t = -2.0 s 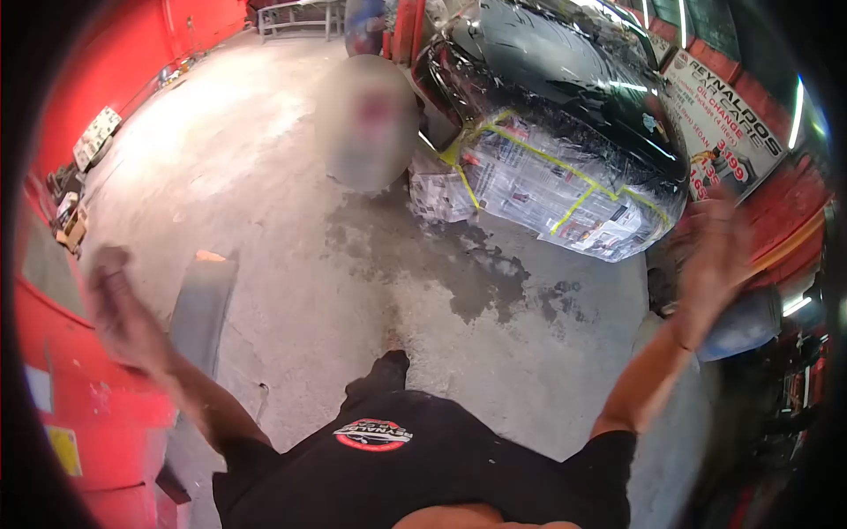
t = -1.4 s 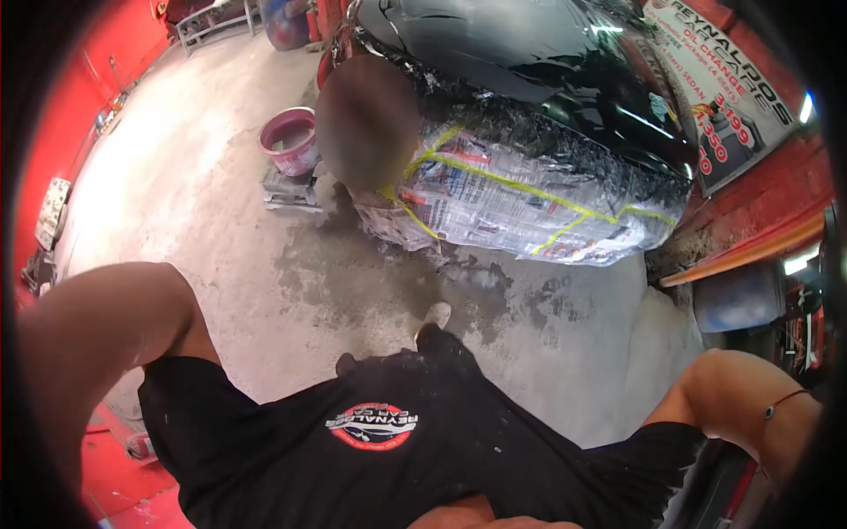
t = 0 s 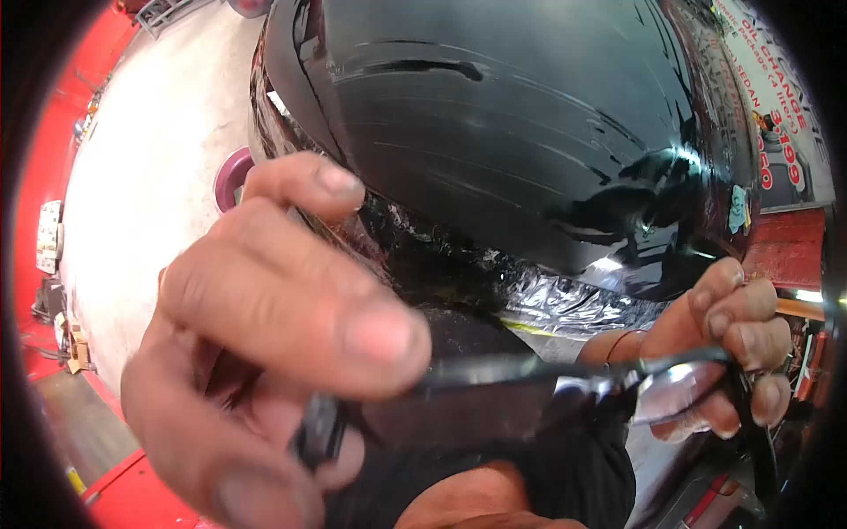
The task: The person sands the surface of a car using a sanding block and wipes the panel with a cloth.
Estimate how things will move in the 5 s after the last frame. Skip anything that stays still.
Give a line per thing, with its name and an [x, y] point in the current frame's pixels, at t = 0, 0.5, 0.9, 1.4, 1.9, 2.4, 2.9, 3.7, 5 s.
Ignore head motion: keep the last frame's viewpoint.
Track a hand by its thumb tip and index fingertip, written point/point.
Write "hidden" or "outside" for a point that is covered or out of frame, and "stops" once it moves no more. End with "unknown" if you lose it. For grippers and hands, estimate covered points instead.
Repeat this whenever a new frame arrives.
left hand: [322, 475]/[254, 512] [177, 460]/[99, 465] unknown
right hand: [692, 432]/[755, 384] outside/[742, 481] unknown

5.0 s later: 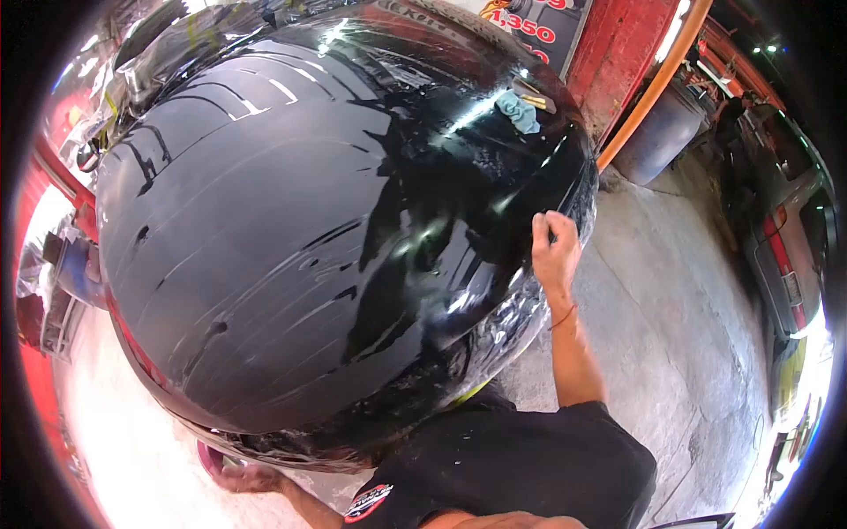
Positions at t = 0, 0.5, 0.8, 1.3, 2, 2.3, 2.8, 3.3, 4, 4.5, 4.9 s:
light blue cloth: [517, 111] [517, 111] [518, 101] [456, 324] outside [302, 506] hidden hidden hidden hidden hidden
yellow sanding block with sandpaper: [533, 95] [520, 91] [528, 93] [540, 98] [540, 197] [560, 211] [288, 457] [191, 418] [210, 419] stops
left hand: [220, 467]/[209, 452] [432, 272]/[420, 250] [546, 125]/[536, 96] [555, 307]/[561, 285] outside [303, 507]/[294, 505] [237, 461]/[230, 453] [272, 460]/[273, 459] [263, 447]/[264, 453] [249, 449]/[249, 453] [265, 453]/[265, 458]
right hand: [537, 219]/[543, 220] [529, 107]/[527, 90] [527, 104]/[532, 93] [537, 102]/[543, 98] [529, 199]/[551, 187] [552, 204]/[572, 199] [291, 449]/[297, 440] [213, 428]/[190, 417] [232, 427]/[206, 419] [225, 430]/[205, 420] [225, 430]/[202, 421]

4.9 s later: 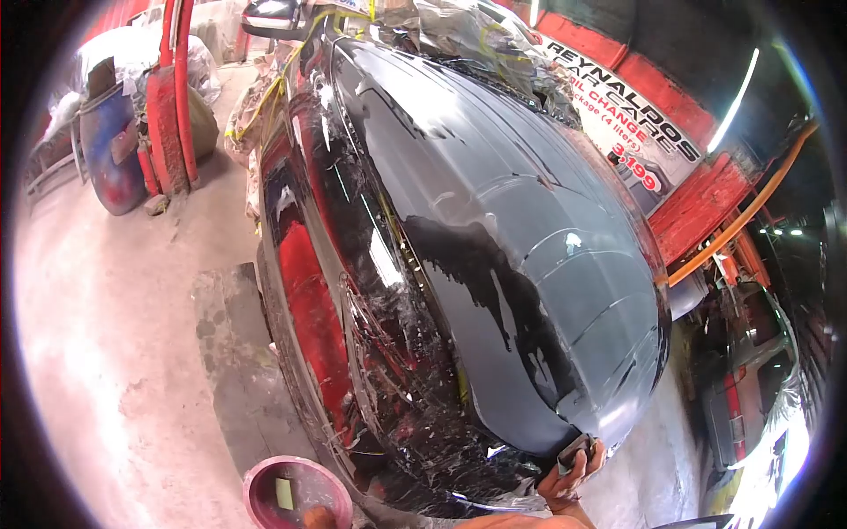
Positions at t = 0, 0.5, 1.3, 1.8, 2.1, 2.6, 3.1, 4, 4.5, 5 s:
light blue cloth: hidden hidden outside hidden hidden hidden [114, 495] [155, 453] [201, 488] [100, 396]
yellow sanding block with sandpaper: [576, 452] [574, 452] [578, 458] [576, 475] outside outside outside hidden hidden outside
left hand: [320, 500]/[315, 505] [303, 503]/[303, 509] outside unknown
right hand: [556, 465]/[582, 451] [557, 474]/[580, 452] [574, 468]/[586, 454] [565, 482]/[589, 465] outside outside outside unknown

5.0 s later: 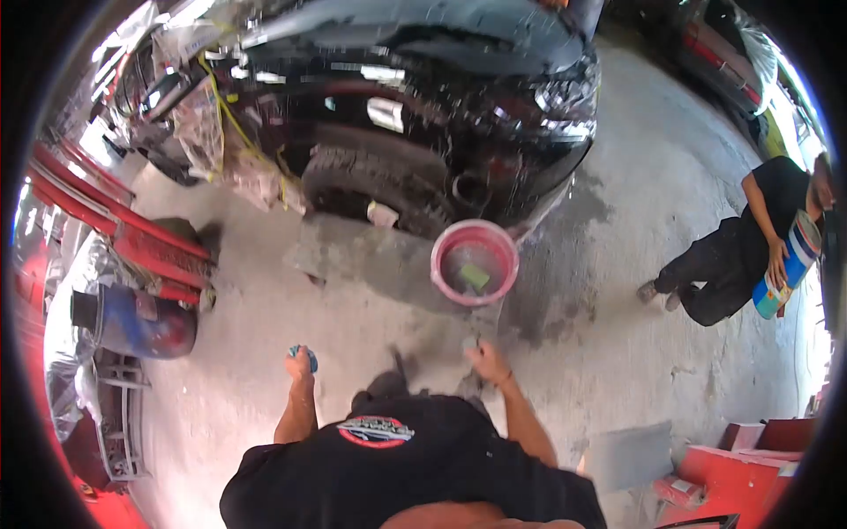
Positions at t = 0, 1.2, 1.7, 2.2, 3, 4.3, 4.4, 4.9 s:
light blue cloth: [306, 358] [317, 77] [343, 61] [358, 6] [301, 18] stops
yellow sanding block with sandpaper: [476, 346] [437, 86] [463, 61] [409, 10] [410, 6] [352, 8] [397, 5] [408, 3]
left hand: [303, 344]/[303, 347] [317, 82]/[320, 69] [337, 70]/[348, 58] [365, 8]/outside [302, 20]/[306, 11] stops
right hand: [467, 350]/[475, 349] [427, 86]/[450, 79] [453, 62]/[473, 59] [401, 13]/[415, 8] [402, 9]/[414, 3] [349, 13]/[357, 2] [385, 12]/[394, 6] [398, 8]/[409, 2]

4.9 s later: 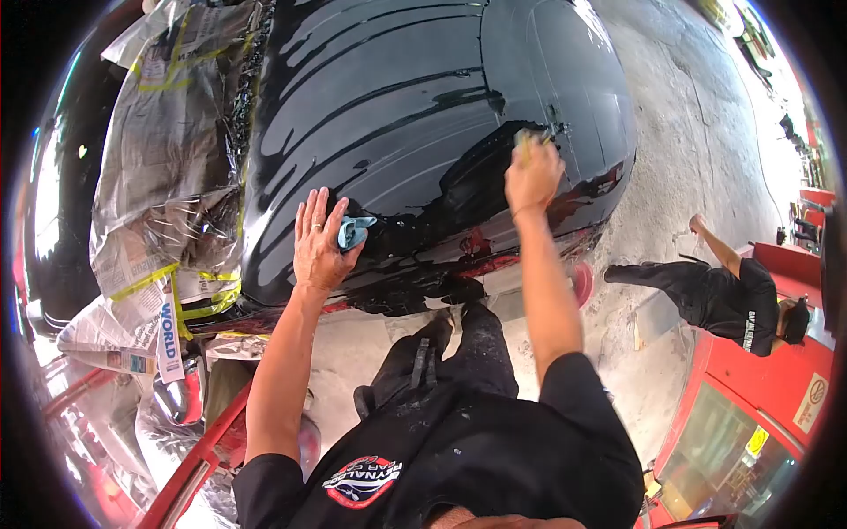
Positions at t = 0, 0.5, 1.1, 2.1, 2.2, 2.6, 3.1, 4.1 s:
light blue cloth: [353, 231] [353, 231] [353, 231] [342, 227] [315, 252] [284, 282] [294, 286] [287, 287]
yellow sanding block with sandpaper: [529, 145] [452, 183] [510, 134] [412, 200] [418, 181] [409, 175] [410, 171] [251, 218]
left hand: [360, 239]/[346, 202] [357, 240]/[342, 200] [356, 244]/[338, 204] [337, 237]/[324, 211] [311, 258]/[294, 235] [287, 280]/[267, 269] [298, 285]/[280, 275] [289, 284]/[274, 277]
right hand: [515, 155]/[527, 140] [448, 193]/[455, 174] [494, 147]/[507, 136] [409, 208]/[407, 182] [412, 191]/[410, 165] [407, 188]/[407, 165] [406, 185]/[411, 164] [261, 229]/[244, 216]

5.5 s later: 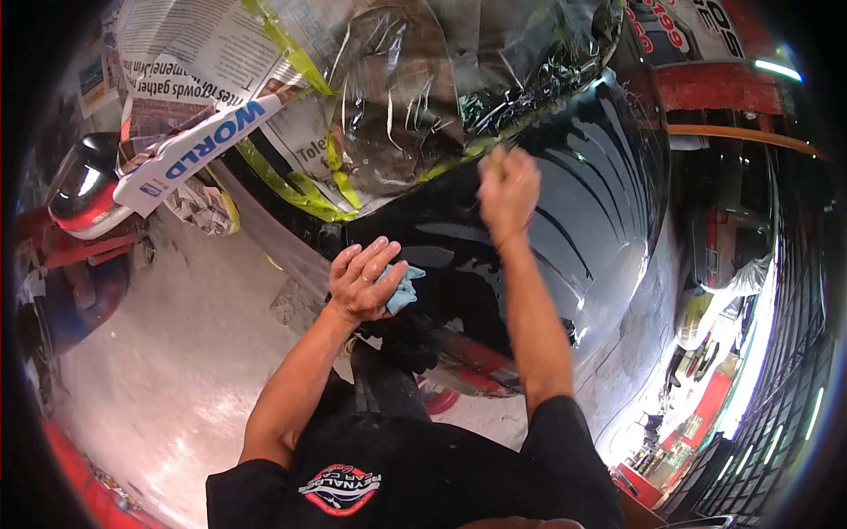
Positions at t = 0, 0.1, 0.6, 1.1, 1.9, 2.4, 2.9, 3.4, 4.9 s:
yellow sanding block with sandpaper: [495, 165] [465, 190] [470, 173] [390, 218] [381, 230] [409, 223] [356, 244] [455, 202] [509, 259]
right hand: [489, 161]/[493, 153] [460, 193]/[464, 181] [466, 173]/[470, 159] [386, 225]/[383, 206] [393, 244]/[375, 225] [429, 239]/[400, 223] [381, 254]/[355, 240] [442, 214]/[449, 192] [498, 271]/[513, 252]

